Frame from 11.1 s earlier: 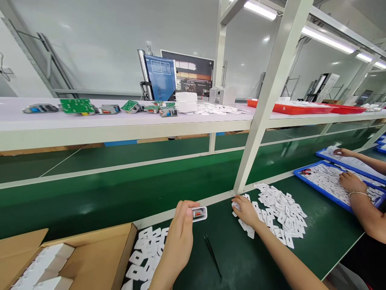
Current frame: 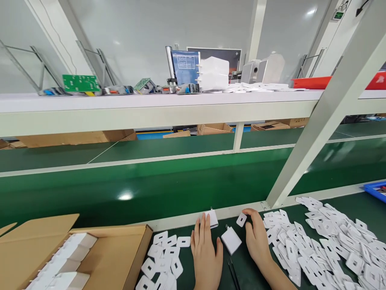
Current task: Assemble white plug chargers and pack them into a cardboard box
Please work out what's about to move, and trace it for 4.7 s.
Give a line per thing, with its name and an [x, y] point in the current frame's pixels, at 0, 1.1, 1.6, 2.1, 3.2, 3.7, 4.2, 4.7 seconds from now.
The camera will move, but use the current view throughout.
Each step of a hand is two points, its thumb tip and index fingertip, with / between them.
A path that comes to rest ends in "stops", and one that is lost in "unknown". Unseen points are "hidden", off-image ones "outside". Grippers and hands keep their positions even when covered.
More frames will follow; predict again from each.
white plug charger: [211, 218] [216, 231] [211, 225] [209, 226] [213, 230] stops
black tweezers: [233, 275] [233, 275] [233, 275] [233, 271] [238, 248] stops
left hand: [212, 236]/[209, 214] [205, 227]/[215, 224] [203, 226]/[209, 222] [202, 226]/[209, 222] [203, 226]/[211, 227] [206, 227]/[210, 226] stops
right hand: [249, 221]/[241, 213] [239, 219]/[235, 210] [240, 224]/[237, 224] [240, 281]/[232, 282] [228, 241]/[225, 239] stops

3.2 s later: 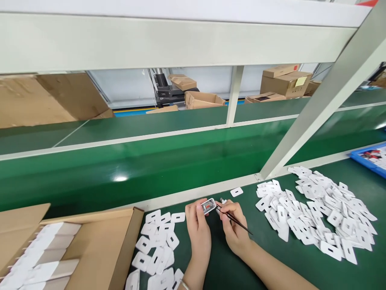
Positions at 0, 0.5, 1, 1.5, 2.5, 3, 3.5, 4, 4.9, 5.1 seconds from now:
white plug charger: [208, 206] [208, 206] [208, 206] [209, 206] [198, 207] [199, 208] [206, 211] [208, 210] [218, 210] [218, 209]
black tweezers: [234, 220] [233, 220] [232, 221] [233, 219] [205, 219] [205, 219] hidden hidden hidden hidden
white slotted charger cover: [236, 192] [236, 192] [236, 192] [236, 192] [233, 193] [233, 189] [216, 211] [211, 209] [220, 213] [220, 212]
left hand: [197, 203]/[206, 202] [201, 203]/[205, 201] [202, 203]/[205, 202] [202, 203]/[206, 202] [186, 206]/[195, 202] [185, 207]/[197, 202] [195, 208]/[207, 205] [202, 208]/[210, 203] [216, 212]/[221, 204] [215, 210]/[222, 204]
right hand: [224, 214]/[221, 213] [222, 214]/[219, 213] [221, 214]/[218, 212] [224, 213]/[220, 211] [235, 201]/[226, 194] [236, 193]/[233, 187] [219, 213]/[215, 206] [219, 214]/[210, 203] [223, 207]/[215, 204] [221, 206]/[216, 204]

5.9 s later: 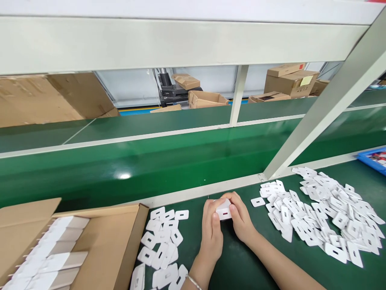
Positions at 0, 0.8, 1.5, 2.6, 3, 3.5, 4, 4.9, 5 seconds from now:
white plug charger: hidden [230, 205] [227, 207] [230, 207] [228, 203] [93, 221] [97, 213] [78, 221] [77, 220]
white plug charger: [223, 209] [224, 213] [222, 215] [224, 209] [220, 203] [82, 225] [79, 216] hidden hidden
left hand: [216, 210]/[226, 201] [228, 214]/[228, 197] [228, 214]/[224, 194] [228, 217]/[227, 194] [228, 204]/[220, 187] [105, 220]/[83, 210] [113, 207]/[98, 205] [94, 217]/[83, 213] [91, 215]/[80, 213]
right hand: [230, 203]/[221, 204] [234, 204]/[229, 190] [232, 206]/[226, 194] [228, 198]/[220, 194] [230, 193]/[224, 186] [230, 184]/[223, 182] [230, 185]/[222, 184] [249, 180]/[243, 182] [246, 181]/[242, 182]

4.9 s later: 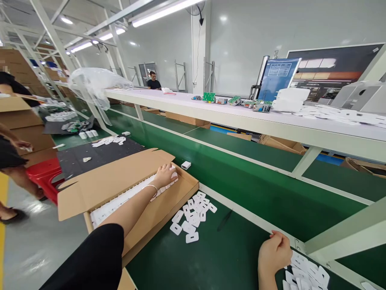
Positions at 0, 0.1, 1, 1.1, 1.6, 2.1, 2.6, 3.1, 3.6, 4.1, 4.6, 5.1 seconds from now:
white plug charger: [186, 165] [186, 165] [206, 172] [216, 177] [228, 212] [226, 213] [230, 219] [230, 219] [230, 217] [232, 221] [235, 221] [237, 222]
white slotted charger cover: hidden hidden [250, 230] [250, 230] [253, 231] [246, 221] [245, 218] [242, 217] [234, 221] [232, 222] [235, 222] [236, 224]
left hand: [177, 176]/[175, 171] [177, 174]/[175, 170] [214, 175]/[211, 170] [219, 177]/[217, 171] [229, 216]/[228, 205] [228, 214]/[227, 206] [233, 225]/[232, 214] [233, 226]/[232, 214] [229, 218]/[232, 209] [227, 217]/[236, 215] [233, 217]/[240, 216] [234, 217]/[241, 219]
right hand: [277, 233]/[270, 231] [274, 233]/[268, 230] [245, 223]/[245, 222] [246, 223]/[245, 222] [251, 224]/[253, 226] [247, 219]/[244, 221] [247, 217]/[244, 220] [241, 217]/[241, 216] [233, 222]/[230, 217] [236, 221]/[230, 215] [241, 219]/[236, 217] [242, 221]/[238, 221]

